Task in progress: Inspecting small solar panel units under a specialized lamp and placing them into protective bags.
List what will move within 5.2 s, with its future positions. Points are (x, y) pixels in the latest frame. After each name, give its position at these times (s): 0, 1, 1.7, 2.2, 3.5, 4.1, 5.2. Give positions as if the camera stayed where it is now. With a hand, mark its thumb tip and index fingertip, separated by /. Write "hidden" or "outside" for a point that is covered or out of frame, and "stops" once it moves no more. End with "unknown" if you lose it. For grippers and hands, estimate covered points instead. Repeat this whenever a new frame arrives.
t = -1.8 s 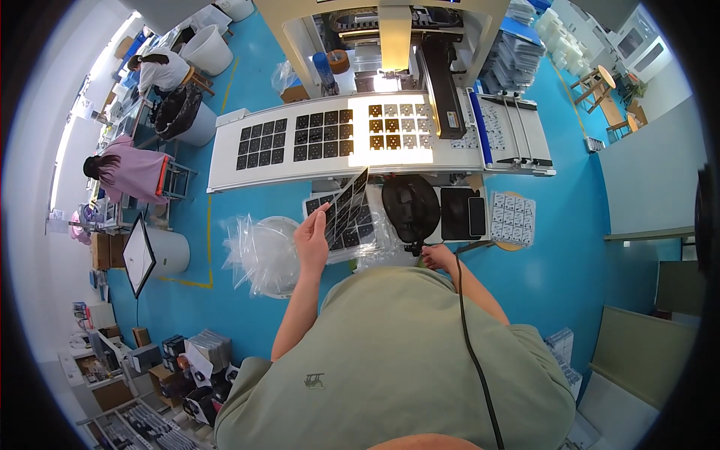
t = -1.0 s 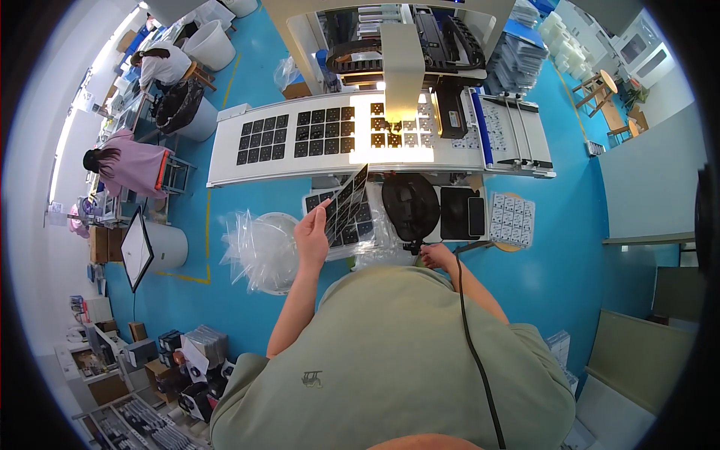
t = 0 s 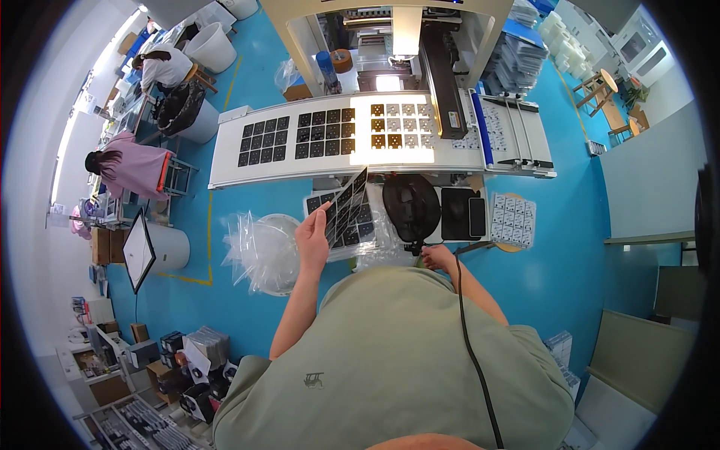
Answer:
clear sheet of black panels: (347, 204) (348, 204) (349, 204) (348, 204) (320, 221) (188, 252) (229, 161)
left hand: (323, 212)/(328, 206) (324, 212)/(329, 205) (325, 210)/(330, 204) (325, 211)/(330, 204) (289, 219)/(294, 215) (171, 253)/(174, 246) (205, 180)/(209, 174)
right hand: (422, 247)/(422, 256) (423, 247)/(423, 255) (422, 247)/(422, 255) (421, 247)/(421, 255) (421, 246)/(422, 255) (406, 246)/(409, 254) (391, 254)/(395, 262)

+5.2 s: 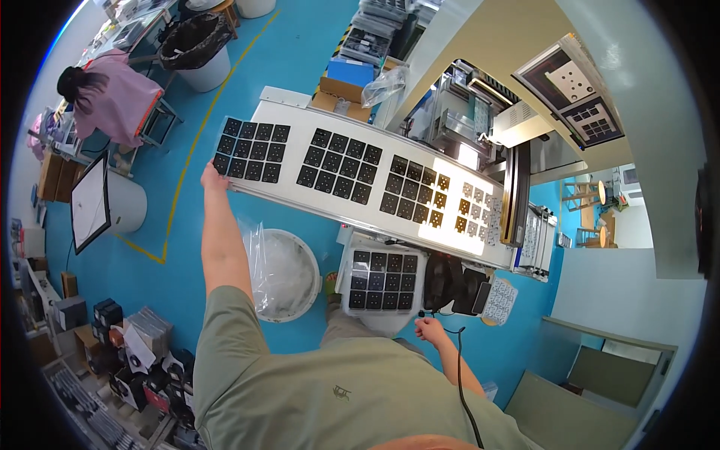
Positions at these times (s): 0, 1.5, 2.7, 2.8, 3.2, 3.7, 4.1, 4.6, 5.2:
clear sheet of black panels: (251, 151) (274, 144) stops
left hand: (210, 162)/(216, 155) (354, 260)/(346, 241) (394, 308)/(393, 306) (393, 309)/(393, 306) (395, 311)/(396, 308) (396, 312)/(398, 309) (395, 311)/(397, 308) (399, 314)/(401, 309) (408, 312)/(406, 308)
right hand: (415, 321)/(415, 327) (408, 323)/(409, 329) (413, 315)/(410, 314) (411, 313)/(408, 309) (409, 310)/(406, 304) (409, 305)/(406, 304) (408, 304)/(408, 307) (406, 305)/(404, 306) (405, 307)/(402, 309)

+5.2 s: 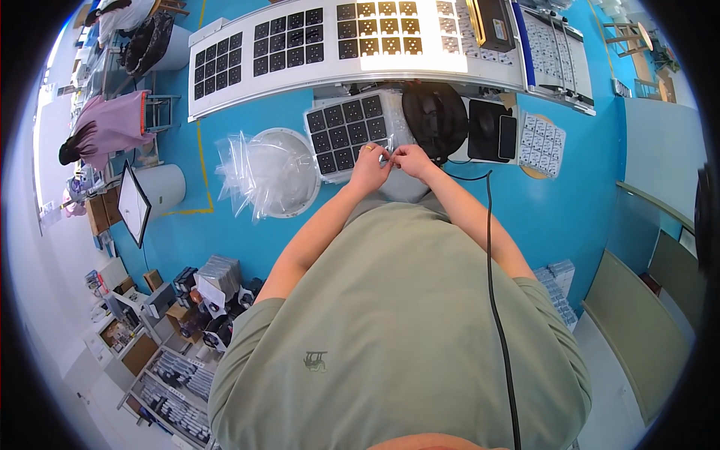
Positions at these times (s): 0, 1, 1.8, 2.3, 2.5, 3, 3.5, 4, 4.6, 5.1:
clear plastic film: hidden hidden hidden hidden hidden (347, 134) (351, 135) (371, 138) (352, 127) (338, 124)
left hand: (390, 163)/(386, 158) (375, 170)/(374, 158) (375, 173)/(374, 158) (381, 171)/(381, 156) (384, 171)/(383, 157) (390, 167)/(385, 161) (382, 159)/(379, 158) (367, 146)/(363, 144) (317, 113)/(316, 114) (299, 108)/(298, 109)

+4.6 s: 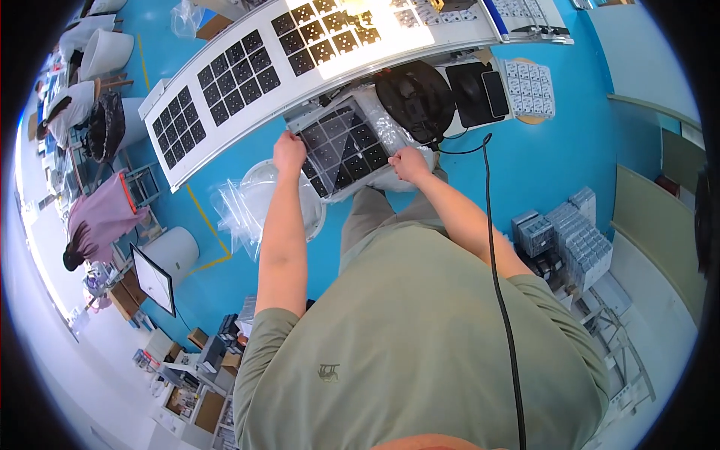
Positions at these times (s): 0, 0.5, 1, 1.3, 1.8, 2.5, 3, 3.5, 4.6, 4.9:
clear sheet of black panels: (341, 150) (338, 150) (337, 148) (338, 158) (340, 155) (337, 161) (338, 155) (330, 157) (272, 243) (277, 251)
clear plastic film: (335, 137) (320, 138) (305, 157) (264, 193) (189, 247) (257, 217) hidden hidden hidden hidden
pale patterned backing sheet: (523, 11) (523, 11) (523, 11) (523, 11) (523, 11) (523, 11) (523, 11) (523, 11) outside outside
left hand: (295, 137)/(294, 138) (275, 138)/(274, 139) (251, 159)/(253, 159) (217, 179)/(216, 179) (205, 263)/(203, 258) (285, 222)/(288, 225) (313, 202)/(324, 195) (296, 201)/(303, 193) (253, 290)/(251, 278) (255, 292)/(254, 280)
right hand: (390, 161)/(393, 166) (393, 160)/(397, 165) (393, 159)/(398, 167) (395, 159)/(400, 165) (398, 157)/(403, 163) (397, 162)/(398, 167) (391, 160)/(392, 168) (491, 165)/(498, 173) (535, 11)/(555, 15) (538, 10)/(550, 14)

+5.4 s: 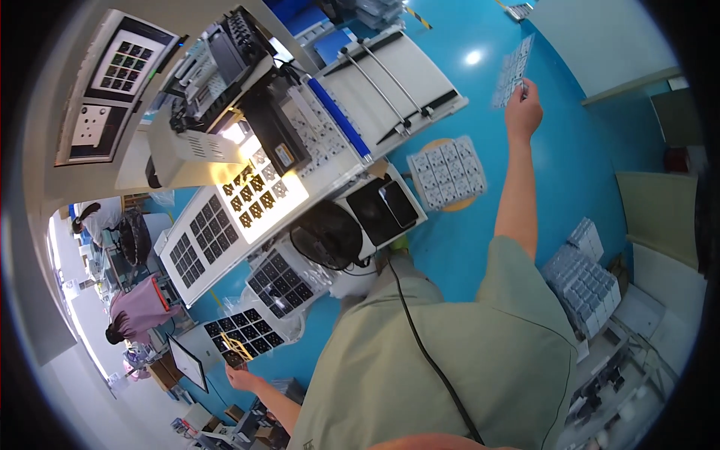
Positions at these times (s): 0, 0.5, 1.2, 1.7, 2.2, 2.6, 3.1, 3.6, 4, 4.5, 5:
clear sheet of black panels: (244, 335) (241, 335) (266, 360) (271, 357) (267, 349) (247, 344) (200, 341) (186, 332) (196, 335) (203, 338) (196, 335)
pale patterned backing sheet: (512, 72) (449, 167) (446, 173) stops
left hand: (226, 366)/(227, 358) (224, 367)/(225, 359) (246, 385)/(246, 379) (252, 379)/(253, 375) (252, 368)/(253, 364) (231, 358)/(233, 354) (185, 357)/(186, 351) (179, 355)/(178, 348) (184, 350)/(184, 343) stops
right hand: (519, 89)/(519, 81) (485, 159)/(485, 155) (480, 177)/(480, 173) (474, 198)/(483, 200) (431, 234)/(434, 236) (406, 249)/(409, 253) (400, 263)/(409, 260) (396, 265)/(405, 265) (393, 266)/(403, 267) stops

